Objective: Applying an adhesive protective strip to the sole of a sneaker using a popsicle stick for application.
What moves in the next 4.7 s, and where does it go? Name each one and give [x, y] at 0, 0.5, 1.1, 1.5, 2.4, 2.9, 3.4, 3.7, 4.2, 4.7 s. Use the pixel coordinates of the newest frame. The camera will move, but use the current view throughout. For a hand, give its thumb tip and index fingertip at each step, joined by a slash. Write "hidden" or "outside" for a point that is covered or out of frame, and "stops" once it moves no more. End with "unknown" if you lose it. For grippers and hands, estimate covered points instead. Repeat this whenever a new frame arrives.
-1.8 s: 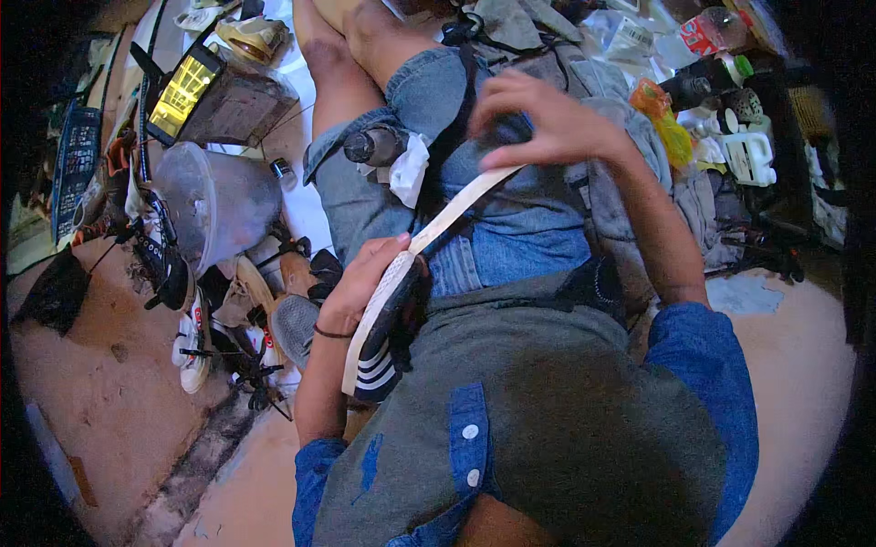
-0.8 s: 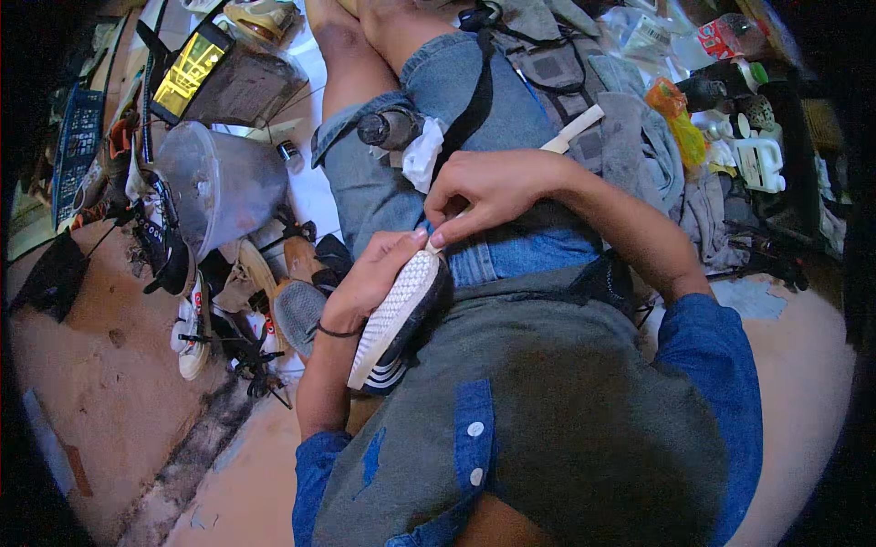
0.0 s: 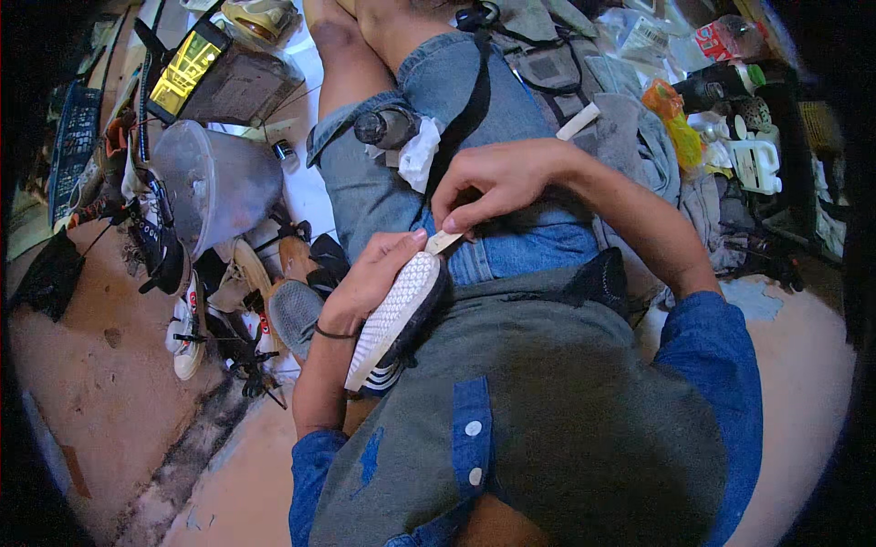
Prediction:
black sneaker with white stripes: [398, 321] [397, 322] [397, 322] [396, 322] [395, 323] [395, 322] [396, 321] [396, 322] [394, 328] [357, 316]
long cream rubber strip: [452, 235] [557, 151] [447, 241] [498, 206] [454, 231] [435, 240] [440, 245] [450, 239] [476, 227] [479, 181]
left hand: [421, 234]/[437, 264] [417, 232]/[435, 259] [412, 230]/[433, 264] [414, 233]/[434, 265] [417, 233]/[439, 262] [412, 230]/[435, 259] [392, 214]/[435, 266] [395, 218]/[445, 266] [401, 279]/[425, 283] [338, 250]/[369, 271]
right hand: [443, 241]/[458, 235] [436, 245]/[448, 237] [437, 247]/[447, 243] [479, 218]/[462, 217] [440, 234]/[453, 230] [437, 232]/[451, 226] [437, 246]/[443, 239] [460, 245]/[451, 237] [506, 220]/[515, 210] [605, 134]/[615, 143]

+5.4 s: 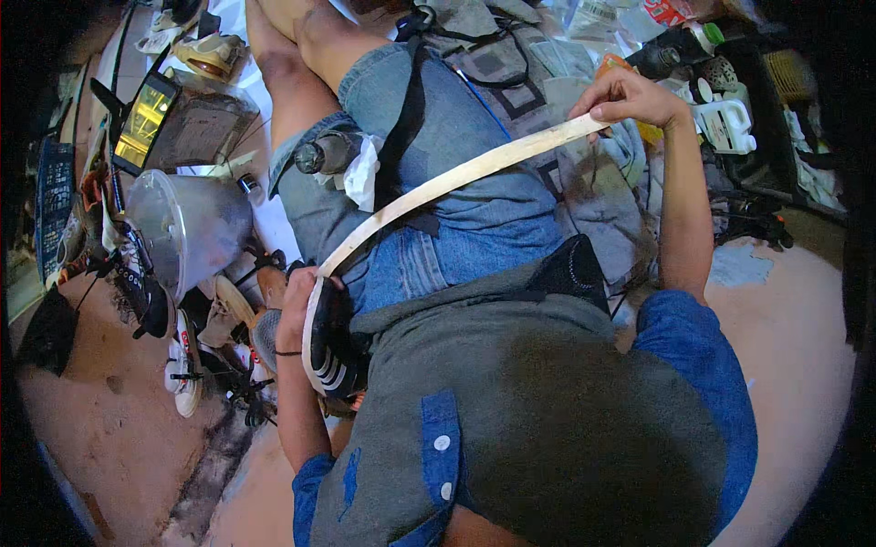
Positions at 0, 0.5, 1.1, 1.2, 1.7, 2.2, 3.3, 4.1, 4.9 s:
black sneaker with white stripes: [331, 339] [332, 339] [333, 337] [333, 338] [337, 340] [338, 330] [291, 314] stops
long cream rubber strip: [457, 176] [465, 172] [458, 176] [438, 140] [445, 120] [408, 131] [391, 141] [382, 150] [401, 151]
left hand: [305, 271]/[338, 288] [302, 272]/[335, 289] [302, 272]/[337, 286] [303, 272]/[339, 288] [304, 271]/[339, 285] [299, 263]/[314, 258] [371, 160]/[398, 157] [368, 165]/[393, 161] [402, 177]/[406, 144]
right hand: [590, 118]/[573, 116] [621, 123]/[588, 107] [560, 97]/[558, 84] [562, 81]/[560, 71] [590, 10]/[567, 14] [538, 19]/[530, 17] [411, 124]/[398, 95] [375, 132]/[390, 135] [370, 131]/[394, 140]

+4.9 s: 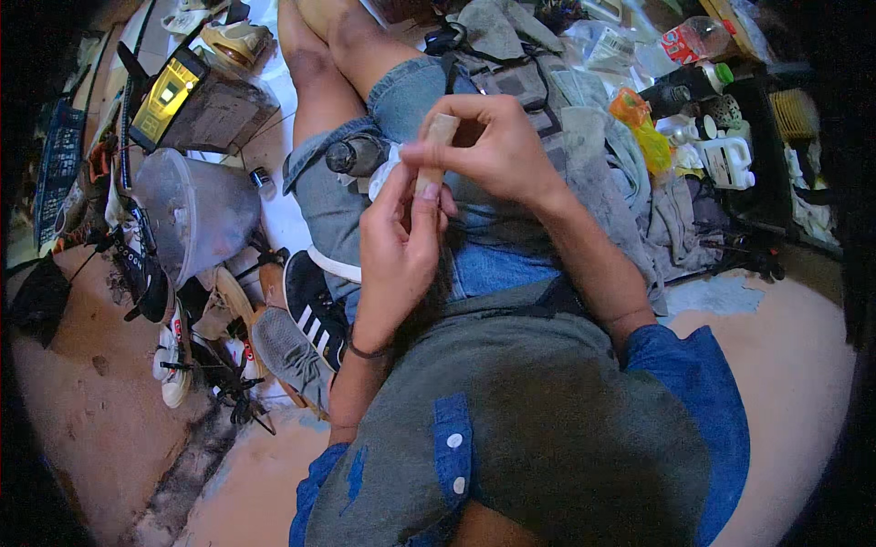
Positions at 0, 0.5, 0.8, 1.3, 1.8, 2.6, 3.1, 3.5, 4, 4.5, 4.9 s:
long cream rubber strip: [434, 161] [442, 163] [440, 158] [408, 150] [419, 150] [423, 167] [427, 167] [426, 164] [433, 171] [430, 176] [438, 174]
left hand: [432, 187]/[438, 155] [440, 187]/[442, 157] [434, 188]/[444, 163] [413, 178]/[412, 150] [424, 181]/[423, 157] [423, 184]/[417, 156] [426, 185]/[421, 159] [427, 177]/[431, 169] [438, 182]/[463, 202] [449, 189]/[457, 193] [449, 183]/[457, 217]
right hand: [410, 137]/[427, 150] [414, 120]/[431, 142] [451, 91]/[447, 114] [416, 173]/[416, 140] [412, 151]/[419, 156] [411, 155]/[425, 160] [426, 109]/[428, 145] [419, 115]/[434, 153] [414, 141]/[433, 168] [416, 145]/[429, 164] [421, 143]/[437, 160]

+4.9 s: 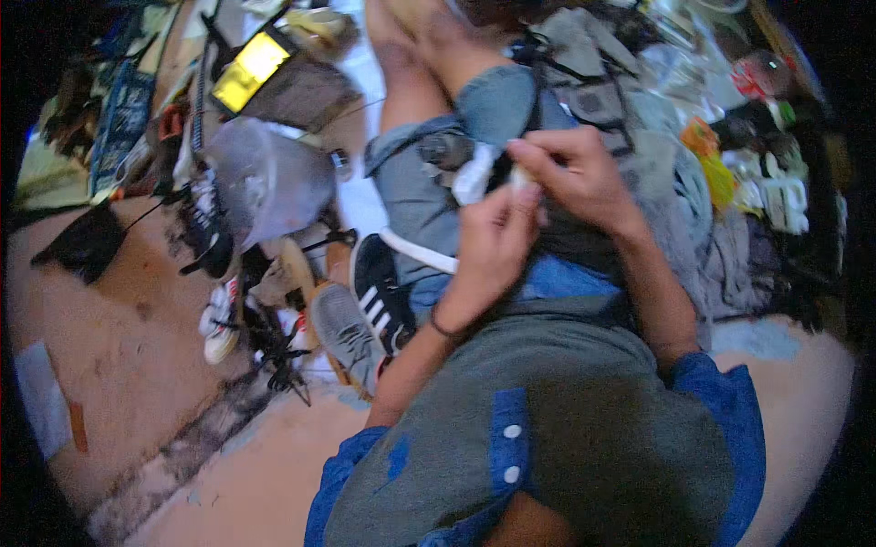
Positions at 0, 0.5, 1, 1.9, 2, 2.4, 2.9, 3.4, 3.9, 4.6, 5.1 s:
long cream rubber strip: [521, 179] [527, 178] [512, 183] [492, 191] [497, 188] [513, 172] [523, 174] [502, 162] [493, 188] [495, 184] [485, 184]
left hand: [531, 189]/[533, 222] [529, 191]/[530, 193] [524, 194]/[528, 197] [497, 206]/[503, 218] [491, 204]/[503, 219] [508, 209]/[520, 190] [516, 202]/[512, 198] [491, 198]/[496, 201] [426, 200]/[426, 187] [494, 212]/[500, 225] [481, 216]/[491, 234]
right hand: [510, 148]/[521, 166] [519, 144]/[530, 166] [508, 137]/[515, 167] [507, 142]/[517, 164] [505, 143]/[515, 165] [531, 115]/[528, 151] [515, 177]/[519, 170] [502, 177]/[506, 174] [496, 166]/[497, 182] [487, 156]/[494, 188] [564, 87]/[557, 116]

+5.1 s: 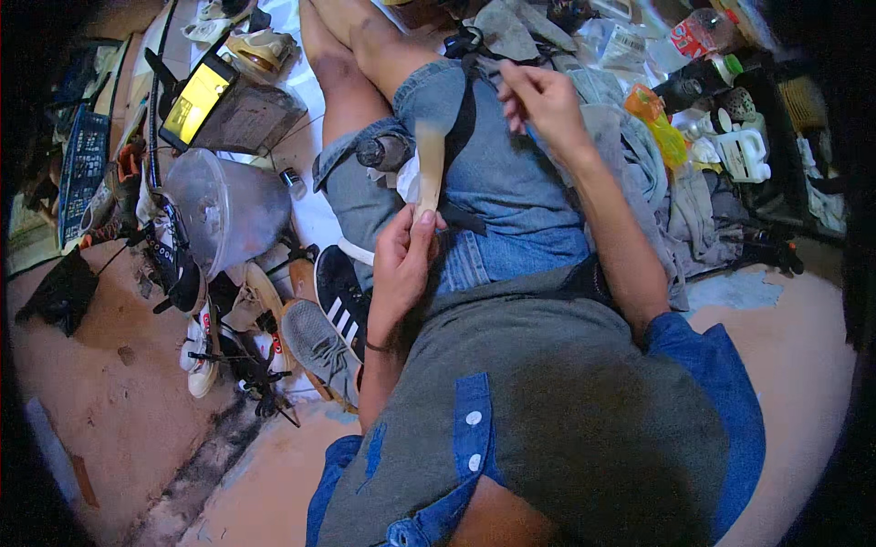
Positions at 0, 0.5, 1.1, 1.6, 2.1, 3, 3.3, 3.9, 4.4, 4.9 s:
black sneaker with white stripes: [342, 301] [342, 301] [342, 301] [342, 301] [342, 301] [281, 356] [297, 334] [309, 332] [339, 318] [349, 296]
long cream rubber strip: [430, 178] [448, 169] [450, 171] [453, 168] [445, 189] [428, 127] [382, 205] [401, 323] [450, 287] [469, 203]
left hand: [430, 210]/[443, 226] [437, 208]/[449, 228] [433, 208]/[446, 230] [461, 198]/[455, 205] [356, 233]/[358, 221] [179, 314]/[169, 278] [191, 263]/[199, 213] [283, 346]/[246, 237] [333, 304]/[328, 206] [354, 226]/[364, 146]
right hand: [498, 72]/[495, 102] [448, 149]/[455, 140] [480, 135]/[474, 138] [490, 126]/[484, 124] [515, 109]/[517, 115] [731, 113]/[722, 87] [724, 109]/[712, 97] [431, 307]/[394, 290] [446, 299]/[422, 256] [448, 257]/[428, 183]

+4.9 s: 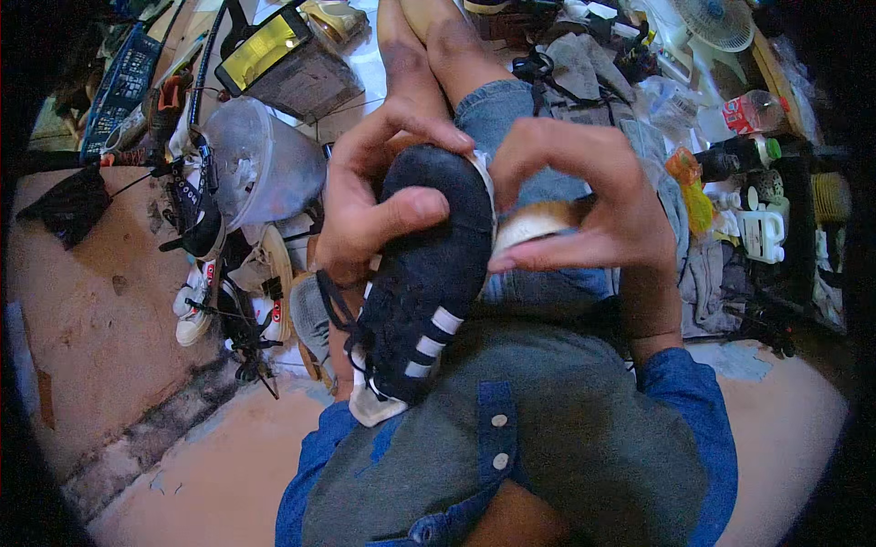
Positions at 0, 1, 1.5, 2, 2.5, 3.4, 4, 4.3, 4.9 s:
black sneaker with white stripes: [422, 280] [431, 339] [420, 334] [418, 331] [471, 369] [663, 256] [546, 334] [500, 287] [504, 253]
long cream rubber strip: [537, 223] [609, 304] [600, 302] [596, 297] [576, 155] [592, 179] [600, 192] [563, 215] [542, 223]
left hand: [431, 215]/[449, 142] [454, 434]/[424, 529] [438, 463]/[443, 521] [435, 461]/[443, 515] [513, 362]/[374, 257] [480, 331]/[474, 188] [447, 393]/[479, 293] [472, 309]/[458, 269] [468, 271]/[427, 236]
right hand: [504, 267]/[506, 195] [496, 397]/[536, 401] [499, 401]/[523, 385] [513, 403]/[528, 371] [497, 306]/[515, 230] [605, 233]/[582, 118] [517, 316]/[566, 214] [512, 300]/[515, 236] [510, 281]/[509, 261]

